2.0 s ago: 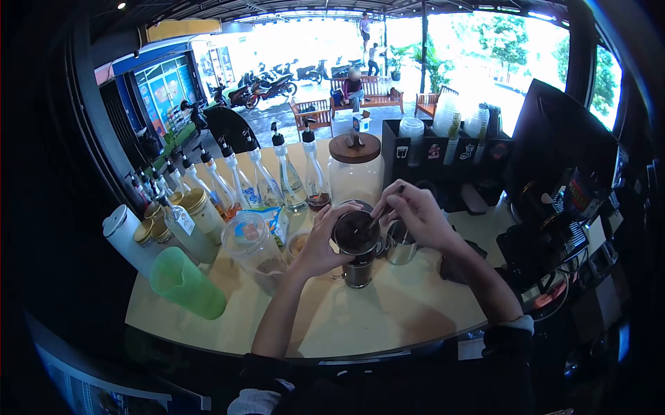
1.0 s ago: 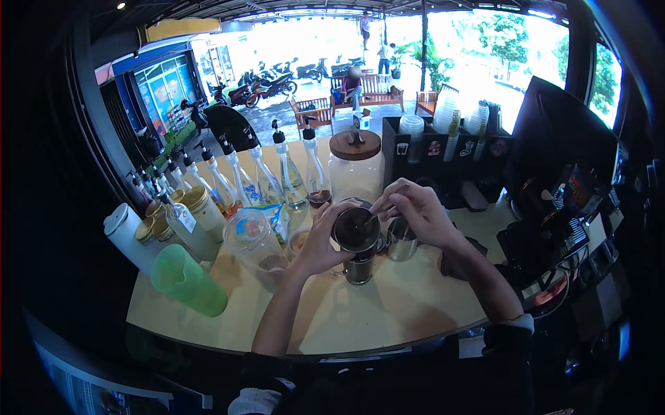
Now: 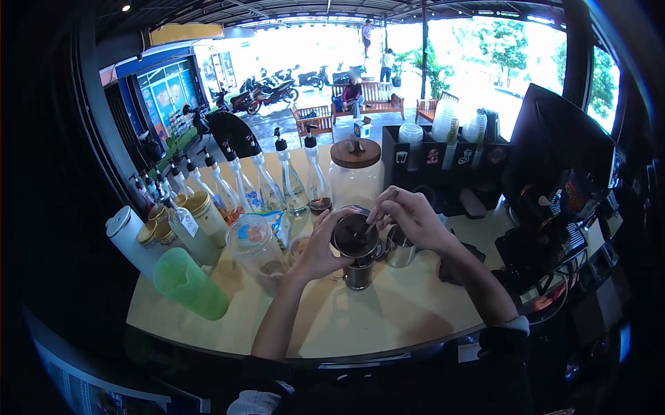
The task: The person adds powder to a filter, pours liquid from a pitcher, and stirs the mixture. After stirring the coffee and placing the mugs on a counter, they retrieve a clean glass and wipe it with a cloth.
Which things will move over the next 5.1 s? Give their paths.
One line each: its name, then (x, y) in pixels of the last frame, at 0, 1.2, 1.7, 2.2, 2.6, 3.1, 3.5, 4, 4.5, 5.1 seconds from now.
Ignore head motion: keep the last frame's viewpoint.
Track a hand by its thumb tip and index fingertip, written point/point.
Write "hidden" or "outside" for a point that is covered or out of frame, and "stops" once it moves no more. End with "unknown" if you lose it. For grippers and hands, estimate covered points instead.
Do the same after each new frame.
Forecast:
metal spoon: (374, 222) (368, 221) (374, 221) (389, 212) (385, 215) (379, 214) (357, 223) (325, 218) (328, 220) (322, 218)
stainless steel pitcher: (401, 248) (401, 248) (401, 248) (401, 248) (401, 248) (401, 248) (402, 247) (402, 246) (410, 234) (386, 203)
left hand: (358, 256)/(355, 209) (353, 253)/(353, 203) (357, 255)/(357, 207) (363, 254)/(347, 215) (364, 256)/(349, 216) (351, 248)/(332, 207) (356, 227)/(355, 218) (334, 215)/(338, 206) (334, 216)/(333, 208) (331, 215)/(329, 208)
right hand: (383, 201)/(376, 207) (380, 201)/(372, 209) (386, 195)/(379, 205) (416, 185)/(405, 192) (408, 194)/(396, 200) (391, 199)/(383, 201) (375, 226)/(370, 210) (425, 237)/(423, 233) (426, 217)/(427, 224) (395, 184)/(405, 185)

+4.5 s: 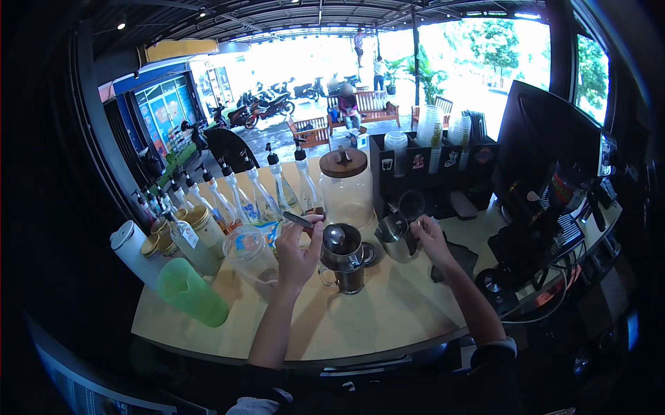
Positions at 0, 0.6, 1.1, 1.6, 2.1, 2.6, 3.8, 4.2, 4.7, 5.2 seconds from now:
metal spoon: (314, 226) (308, 225) (312, 224) (313, 224) (308, 228) (304, 232) (307, 233) (303, 232) stops
stainless steel pitcher: (397, 238) (369, 208) (360, 209) (357, 212) (363, 209) (360, 209) (357, 212) (358, 213) (356, 209) (365, 210)
left hand: (319, 222)/(318, 215) (316, 221)/(314, 215) (318, 221)/(316, 215) (320, 221)/(318, 215) (317, 225)/(317, 222) (313, 228)/(315, 228) (314, 230)/(319, 229) (308, 229)/(311, 227) stops
right hand: (411, 220)/(413, 226) (375, 190)/(385, 190) (361, 194)/(374, 190) (356, 197)/(370, 190) (365, 193)/(378, 187) (362, 192)/(377, 186) (359, 196)/(373, 189) (361, 198)/(375, 191) (357, 195)/(372, 189) (368, 198)/(380, 190)

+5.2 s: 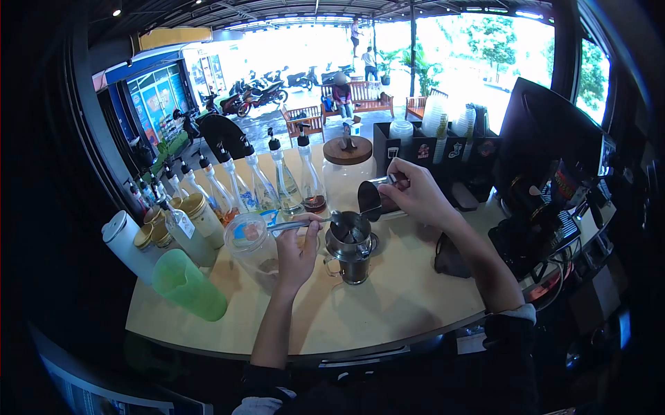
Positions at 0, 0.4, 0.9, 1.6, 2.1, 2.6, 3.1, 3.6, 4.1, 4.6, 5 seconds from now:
metal spoon: (308, 223) (311, 226) (320, 230) (357, 221) (380, 214) (378, 216) (371, 224) (367, 221) (366, 216) (362, 219) (373, 201)
stainless steel pitcher: (380, 198) (395, 206) (397, 239) (396, 245) stops
left hand: (315, 219)/(318, 219) (320, 222)/(321, 220) (328, 225)/(331, 221) (352, 221)/(357, 210) (338, 231)/(334, 209) (355, 251)/(338, 211) (357, 249)/(341, 211) (354, 247)/(346, 203) (349, 251)/(347, 204) (348, 249)/(353, 204) (349, 250)/(346, 206)
right hand: (382, 185)/(394, 178) (401, 188)/(412, 189) (410, 221)/(415, 225) (401, 222)/(400, 194) (399, 200)/(391, 207) (388, 213)/(386, 207) (382, 226)/(376, 222) (385, 219)/(378, 216) (388, 195)/(377, 199) (379, 197)/(371, 206) (397, 181)/(387, 187)

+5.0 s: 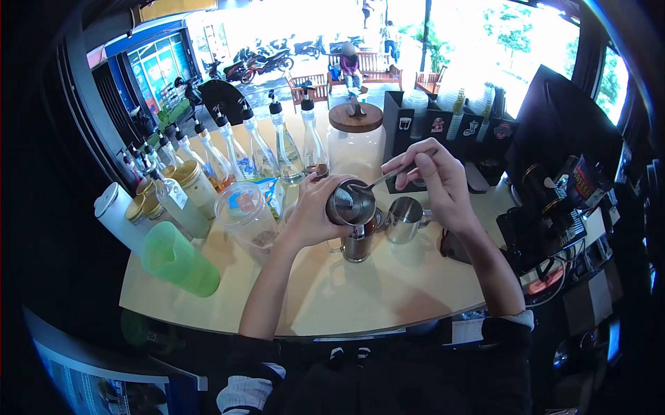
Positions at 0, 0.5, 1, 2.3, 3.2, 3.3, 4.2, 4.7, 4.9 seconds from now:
metal spoon: (390, 175) (383, 198) (379, 203) (391, 230) (388, 251) stops
stainless steel pitcher: (403, 220) (403, 220) (403, 220) (403, 220) (404, 219) (403, 219) (397, 164) (392, 162) (390, 162)
left hand: (352, 227)/(352, 178) (357, 225)/(355, 174) (360, 227)/(354, 178) (355, 216)/(337, 173) (358, 221)/(340, 176) (360, 220)/(342, 176) (363, 218)/(353, 176) stops
right hand: (416, 154)/(404, 159) (403, 181)/(394, 183) (400, 191)/(393, 193) (397, 244)/(397, 237) (424, 215)/(422, 218) (422, 213)/(422, 218) (405, 148)/(413, 143) (394, 149)/(406, 146) (394, 149)/(404, 143)

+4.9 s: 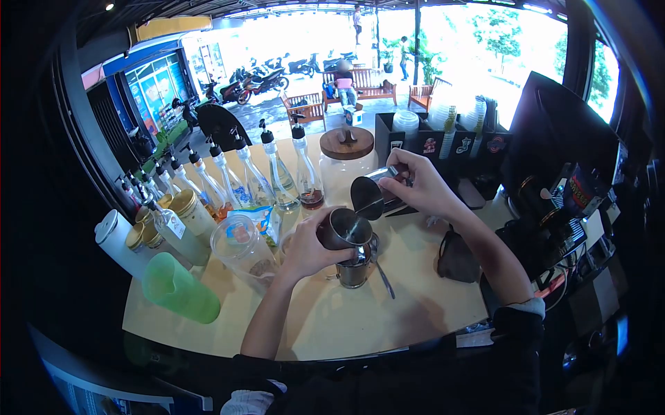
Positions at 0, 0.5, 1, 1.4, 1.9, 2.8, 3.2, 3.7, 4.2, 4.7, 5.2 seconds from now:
metal coffee filter cup: (346, 230) (348, 232) (347, 232) (344, 226) (341, 225) (343, 222) (337, 220) (336, 222) (339, 225) stops
stainless steel pitcher: (377, 195) (366, 193) (366, 188) (370, 189) (367, 198) (373, 189) (382, 189) (409, 230) (409, 237) stops
left hand: (355, 250)/(343, 208) (357, 252)/(340, 208) (355, 251)/(340, 207) (355, 245)/(336, 202) (351, 240)/(333, 195) (352, 242)/(332, 197) (346, 237)/(326, 198) (342, 238)/(324, 198) (345, 241)/(327, 200) stops
right hand: (382, 179)/(392, 173) (370, 178)/(382, 169) (370, 170)/(380, 163) (373, 170)/(384, 164) (372, 180)/(385, 173) (380, 171)/(391, 165) (397, 162)/(407, 166) (426, 210)/(431, 216) (428, 226)/(432, 230) (421, 246)/(432, 238) (380, 278)/(385, 269)

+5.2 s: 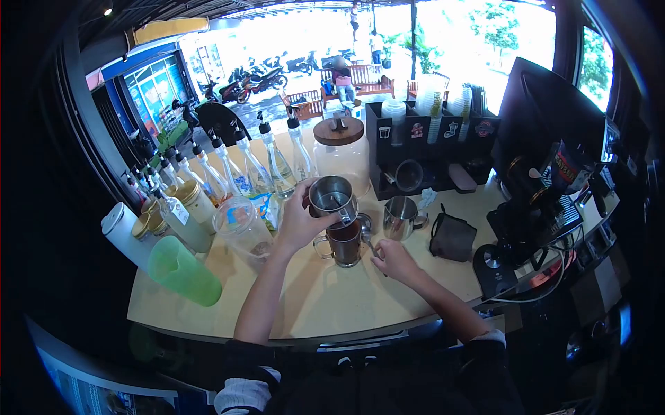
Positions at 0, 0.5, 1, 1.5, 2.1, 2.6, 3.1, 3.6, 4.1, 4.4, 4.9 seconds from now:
metal coffee filter cup: (331, 199) (332, 196) (332, 179) (348, 197) (358, 213) stops
metal spoon: (373, 249) (374, 249) (385, 245) (392, 252) (395, 256) (388, 249) (386, 247) (383, 245) (383, 245) (383, 245) hidden
left hand: (337, 214)/(321, 177) (338, 214)/(322, 177) (337, 191)/(322, 162) (350, 207)/(344, 181) (356, 219)/(356, 195) (322, 199)/(323, 188) (318, 232)/(320, 230) (321, 229)/(325, 240) (319, 227)/(324, 242) (310, 223)/(314, 238) (307, 227)/(314, 240)
right hand: (373, 256)/(378, 248) (376, 255)/(382, 252) (388, 252)/(391, 252) (397, 264)/(400, 263) (400, 270)/(403, 266) (394, 257)/(399, 255) (392, 256)/(396, 251) (383, 263)/(387, 253) (385, 261)/(388, 252) (382, 258)/(385, 249) (362, 256)/(365, 223)

